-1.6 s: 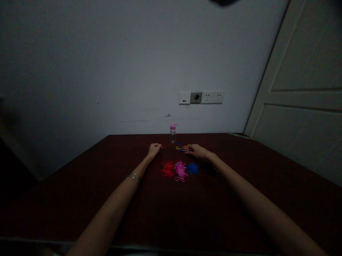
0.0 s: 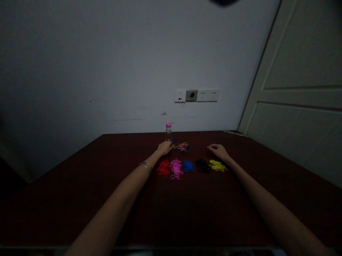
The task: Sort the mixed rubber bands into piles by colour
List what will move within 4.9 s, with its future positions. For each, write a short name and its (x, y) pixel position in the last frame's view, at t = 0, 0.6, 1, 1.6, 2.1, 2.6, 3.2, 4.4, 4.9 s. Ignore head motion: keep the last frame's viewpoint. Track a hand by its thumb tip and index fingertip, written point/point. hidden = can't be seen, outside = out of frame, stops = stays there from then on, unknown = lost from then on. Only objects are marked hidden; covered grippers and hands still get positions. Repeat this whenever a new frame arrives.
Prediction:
pink rubber band: hidden hidden (174, 146) (175, 154) hidden hidden hidden hidden hidden
left hand: (171, 148)/(172, 147) (173, 148)/(174, 148) (174, 148)/(173, 148) (173, 155)/(174, 156) (173, 150)/(171, 154) (167, 145)/(167, 149) (167, 146)/(167, 151) (170, 147)/(170, 147) (181, 151)/(179, 152)
right hand: (208, 148)/(207, 150) (208, 148)/(207, 150) (208, 148)/(207, 150) (208, 148)/(207, 150) (208, 148)/(207, 150) (202, 148)/(200, 149) (186, 150)/(185, 149) (184, 147)/(184, 148) (181, 146)/(181, 147)

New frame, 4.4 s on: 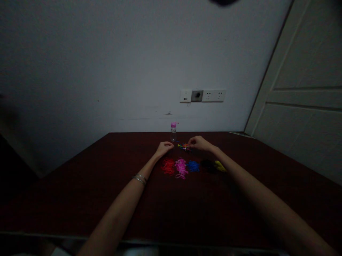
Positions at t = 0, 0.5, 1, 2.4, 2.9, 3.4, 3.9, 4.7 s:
left hand: (174, 146)/(174, 147) (186, 151)/(184, 152) (187, 152)/(185, 155) (181, 148)/(182, 147) (187, 151)/(185, 149) (186, 150)/(185, 150) (184, 147)/(185, 147) (186, 152)/(187, 152)
right hand: (189, 147)/(189, 148) (186, 146)/(185, 147) (196, 147)/(196, 147) (217, 151)/(216, 152) (215, 152)/(214, 153) (215, 154)/(213, 155) (214, 154)/(212, 155) (193, 155)/(190, 152)

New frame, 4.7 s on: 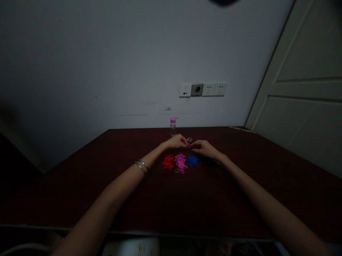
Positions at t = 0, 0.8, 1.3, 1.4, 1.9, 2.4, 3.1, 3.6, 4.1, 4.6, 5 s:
black rubber band: (190, 147) (201, 148) (207, 152) (208, 153) (206, 154) hidden hidden hidden hidden hidden hidden
red rubber band: hidden hidden hidden hidden hidden hidden hidden (192, 141) (186, 148) (171, 159) hidden
left hand: (186, 147)/(187, 148) (188, 151)/(190, 152) (185, 147)/(183, 151) (182, 143)/(180, 148) (176, 142)/(177, 144) (174, 139)/(175, 142) (172, 138)/(174, 142) (171, 138)/(173, 142) (171, 138)/(173, 142) (171, 139)/(172, 142) (173, 140)/(174, 144)
right hand: (193, 151)/(189, 147) (201, 147)/(200, 147) (210, 152)/(208, 152) (210, 152)/(207, 153) (211, 154)/(206, 154) (197, 146)/(194, 145) (190, 145)/(191, 145) (192, 142)/(192, 142) (188, 148)/(187, 149) (173, 159)/(172, 159) (193, 143)/(191, 145)

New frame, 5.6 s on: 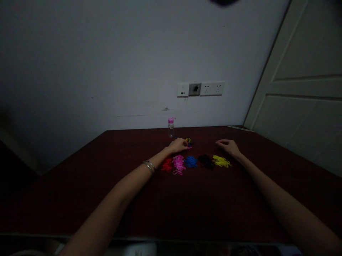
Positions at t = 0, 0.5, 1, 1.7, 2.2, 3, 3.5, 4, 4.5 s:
pink rubber band: (189, 148) (189, 147) (181, 155) (182, 157) hidden hidden hidden hidden hidden
pink rubber band: hidden hidden hidden hidden (188, 144) (187, 146) (182, 151) hidden hidden
left hand: (189, 148)/(188, 148) (189, 146)/(188, 147) (179, 156)/(181, 156) (180, 156)/(183, 157) (182, 159)/(183, 159) (175, 152)/(176, 153) (168, 149)/(169, 149) (169, 146)/(171, 147) (175, 142)/(175, 141)
right hand: (216, 143)/(216, 143) (216, 144)/(215, 145) (216, 144)/(215, 144) (196, 145)/(193, 144) (189, 148)/(187, 147) (190, 148)/(186, 146) (187, 153)/(182, 152) (197, 141)/(195, 140) (215, 138)/(213, 138)

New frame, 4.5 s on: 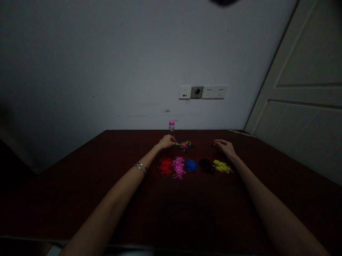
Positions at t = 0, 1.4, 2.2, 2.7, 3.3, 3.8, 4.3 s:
yellow rubber band: (177, 144) (178, 144) (192, 150) (221, 163) hidden hidden hidden
left hand: (175, 144)/(175, 143) (176, 143)/(176, 143) (191, 149)/(192, 151) (219, 162)/(221, 164) (177, 136)/(177, 140) (160, 137)/(163, 141) (161, 138)/(163, 142)
right hand: (215, 142)/(214, 141) (214, 144)/(212, 144) (213, 145)/(211, 144) (213, 145)/(211, 144) (212, 146)/(210, 145) (207, 145)/(205, 144) unknown

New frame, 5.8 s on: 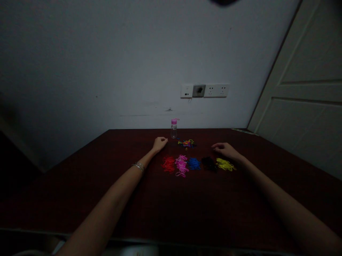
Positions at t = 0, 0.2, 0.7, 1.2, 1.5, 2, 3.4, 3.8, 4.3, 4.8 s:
yellow rubber band: (186, 149) (186, 149) (187, 149) (197, 150) (224, 158) hidden hidden hidden hidden hidden
black rubber band: hidden hidden hidden hidden hidden hidden (195, 144) (197, 144) (188, 148) (203, 158)
left hand: (167, 139)/(168, 142) (173, 142)/(172, 143) (188, 150)/(186, 149) (197, 149)/(197, 149) (225, 156)/(223, 155) (205, 143)/(204, 146) (166, 137)/(168, 142) stops
right hand: (214, 150)/(212, 149) (215, 148)/(212, 147) (216, 149)/(212, 148) (216, 149)/(212, 147) (216, 149)/(213, 149) (216, 149)/(212, 147) (197, 146)/(195, 145) (200, 145)/(197, 144) (192, 150)/(189, 149) (207, 157)/(204, 158)

